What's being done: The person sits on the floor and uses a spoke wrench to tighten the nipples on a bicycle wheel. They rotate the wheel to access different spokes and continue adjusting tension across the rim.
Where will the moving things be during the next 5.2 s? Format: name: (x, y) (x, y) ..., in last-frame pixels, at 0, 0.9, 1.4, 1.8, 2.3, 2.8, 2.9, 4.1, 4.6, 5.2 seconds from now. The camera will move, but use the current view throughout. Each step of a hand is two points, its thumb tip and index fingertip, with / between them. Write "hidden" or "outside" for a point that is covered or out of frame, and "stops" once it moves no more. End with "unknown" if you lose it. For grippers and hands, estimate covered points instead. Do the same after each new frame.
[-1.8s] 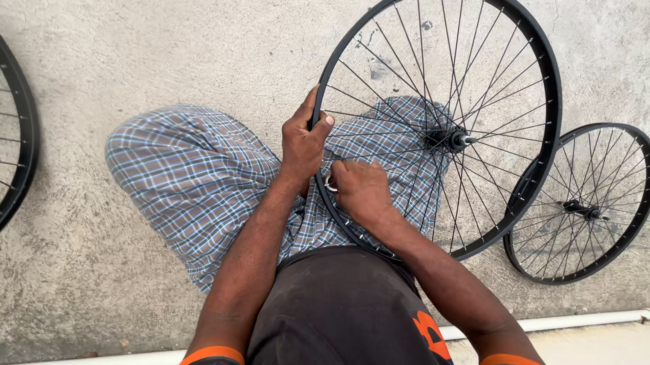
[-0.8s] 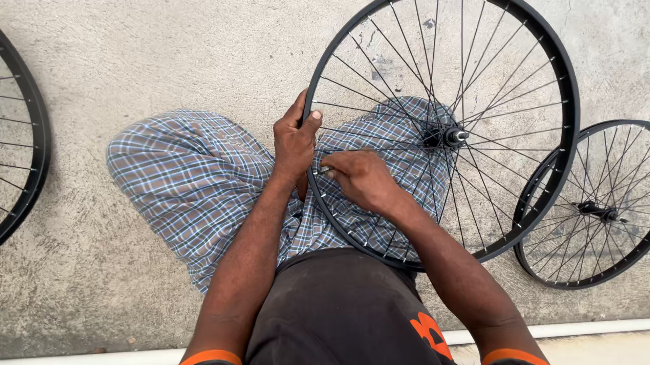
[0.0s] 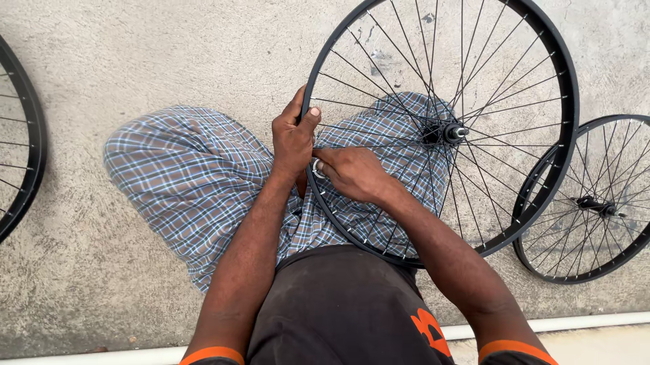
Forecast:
round silver spoke wrench: (320, 168) (321, 175) (318, 176) (324, 172) (323, 169) (326, 160) (326, 141) (330, 167) stops
left hand: (322, 100)/(313, 72) (323, 103)/(310, 76) (319, 107)/(306, 80) (320, 109)/(308, 81) (323, 103)/(313, 74) (329, 95)/(323, 66) (330, 83)/(324, 56) (332, 112)/(316, 80) stops
right hand: (320, 166)/(316, 156) (329, 172)/(328, 166) (326, 177)/(326, 167) (321, 178)/(323, 162) (322, 184)/(323, 175) (327, 170)/(327, 160) (327, 152)/(329, 139) (332, 185)/(331, 175) (332, 182)/(333, 174) (331, 174)/(333, 166)

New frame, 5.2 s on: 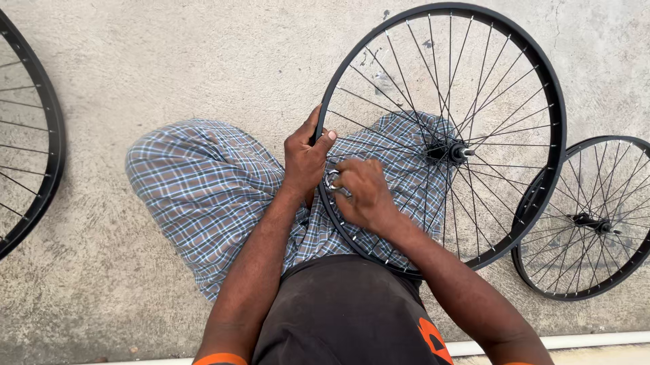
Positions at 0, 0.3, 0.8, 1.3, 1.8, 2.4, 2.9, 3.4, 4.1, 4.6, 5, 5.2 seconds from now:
round silver spoke wrench: (334, 180) (352, 158) (334, 181) (333, 182) (330, 184) (336, 184) (356, 181) (339, 190) (341, 192) (341, 191) (331, 191) (332, 189)
left hand: (337, 127)/(324, 96) (337, 107)/(328, 83) (334, 122)/(322, 90) (335, 123)/(322, 93) (333, 122)/(321, 92) (335, 123)/(320, 93) (336, 108)/(325, 83) (339, 129)/(324, 98) (342, 132)/(326, 100) (334, 131)/(319, 101) stops
right hand: (336, 187)/(338, 179) (348, 172)/(356, 165) (338, 182)/(335, 175) (329, 192)/(330, 167) (329, 199)/(333, 189) (342, 194)/(339, 184) (362, 185)/(361, 182) (346, 199)/(344, 186) (351, 195)/(347, 185) (339, 207)/(337, 183) (340, 198)/(335, 184) (334, 205)/(331, 175)

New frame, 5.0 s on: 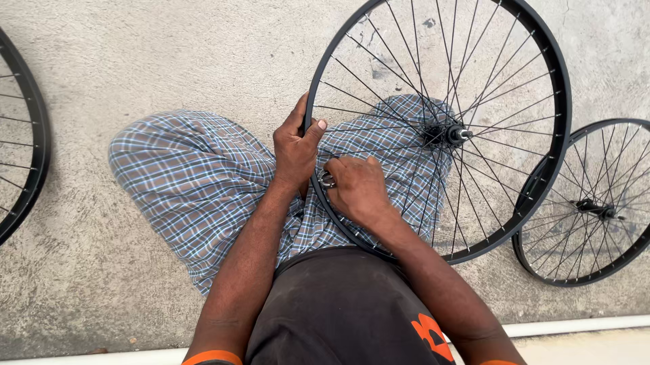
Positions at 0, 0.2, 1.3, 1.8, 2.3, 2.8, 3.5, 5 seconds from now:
round silver spoke wrench: (328, 179) (328, 178) (333, 180) (330, 182) (339, 156) (319, 164) (323, 171) (344, 159)
left hand: (327, 116)/(310, 85) (327, 116)/(310, 85) (329, 120)/(313, 89) (326, 119)/(311, 87) (332, 89)/(321, 60) (325, 106)/(311, 75) (325, 113)/(312, 83) (328, 103)/(308, 76)
right hand: (338, 187)/(332, 173) (331, 195)/(327, 164) (333, 196)/(333, 186) (332, 178)/(337, 171) (337, 171)/(340, 166) (321, 167)/(320, 161) (325, 183)/(329, 174) (345, 174)/(348, 164)

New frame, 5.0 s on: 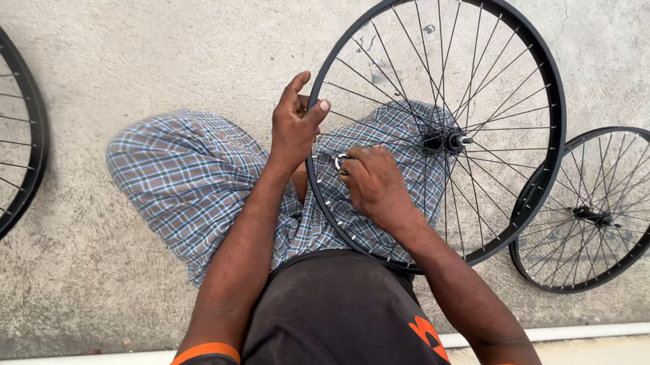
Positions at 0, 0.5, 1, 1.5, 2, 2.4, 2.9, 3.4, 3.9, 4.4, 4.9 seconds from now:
black spoked bicycle wheel: (441, 140) (443, 140) (445, 139) (430, 139) (422, 131) (435, 140) (442, 139) stops
round silver spoke wrench: (342, 163) (330, 181) (332, 181) (324, 163) (315, 150) (317, 170) (330, 165) (347, 172) (326, 177) (327, 179) (332, 175)
left hand: (327, 108)/(308, 80) (330, 123)/(317, 90) (328, 128)/(316, 96) (328, 115)/(319, 81) (320, 96)/(309, 60) (319, 113)/(309, 77) (334, 106)/(321, 69) (341, 96)/(326, 65) (329, 115)/(315, 79) stops
right hand: (344, 178)/(346, 169) (333, 195)/(331, 183) (340, 193)/(339, 184) (328, 168)/(328, 161) (311, 162)/(308, 145) (314, 184)/(313, 148) (329, 173)/(329, 161) (352, 180)/(350, 172) (332, 180)/(325, 171) (336, 181)/(334, 169) (329, 186)/(329, 170)

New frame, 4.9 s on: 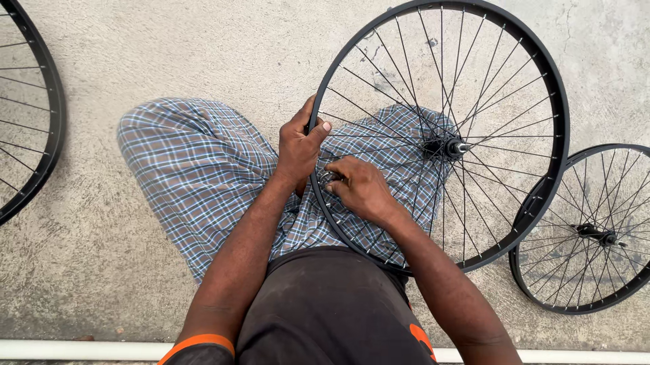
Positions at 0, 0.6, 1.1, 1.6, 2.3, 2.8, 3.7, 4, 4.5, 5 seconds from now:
round silver spoke wrench: (332, 178) (326, 181) (334, 166) (333, 174) (341, 184) (328, 181) (337, 181) (333, 180) (336, 165) (322, 171)
left hand: (333, 118)/(321, 83) (332, 119)/(320, 86) (337, 108)/(327, 73) (339, 120)/(328, 86) (344, 126)/(332, 91) (332, 123)/(322, 89) (339, 126)/(328, 92) (338, 126)/(326, 90) (337, 112)/(325, 78) (334, 123)/(319, 84)
right hand: (329, 189)/(330, 174) (330, 189)/(326, 173) (334, 165)/(330, 158) (338, 175)/(335, 169) (342, 186)/(345, 170) (334, 188)/(333, 173) (340, 198)/(344, 189) (339, 190)/(340, 176) (340, 175)/(343, 164) (324, 170)/(324, 166)

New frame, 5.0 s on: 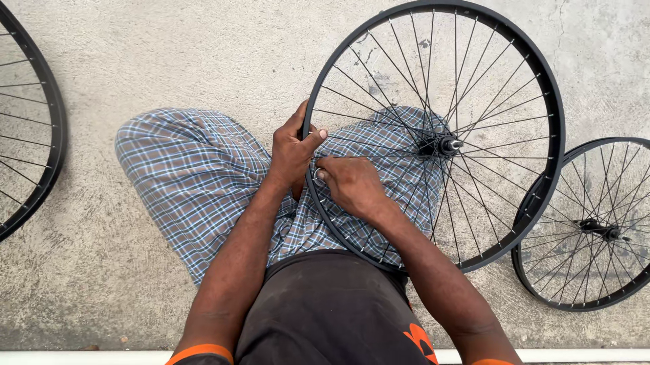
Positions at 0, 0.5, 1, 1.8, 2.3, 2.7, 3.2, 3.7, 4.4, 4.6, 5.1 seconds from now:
round silver spoke wrench: (320, 174) (320, 180) (321, 180) (328, 178) (341, 152) (328, 170) (330, 166) (332, 175) (339, 170) (330, 175) (325, 178)
left hand: (330, 127)/(314, 89) (331, 127)/(315, 92) (331, 126)/(315, 89) (335, 128)/(319, 90) (335, 109)/(318, 78) (340, 122)/(322, 84) (337, 124)/(320, 90) (342, 124)/(325, 88) (331, 102)/(316, 72) (327, 118)/(313, 89) (329, 121)/(315, 91)
right hand: (322, 174)/(323, 169) (327, 188)/(327, 176) (328, 180)/(328, 172) (328, 195)/(328, 167) (344, 164)/(346, 155) (340, 177)/(335, 171) (336, 162)/(332, 161) (338, 180)/(333, 172) (345, 181)/(347, 172) (332, 177)/(332, 173) (327, 194)/(327, 182)

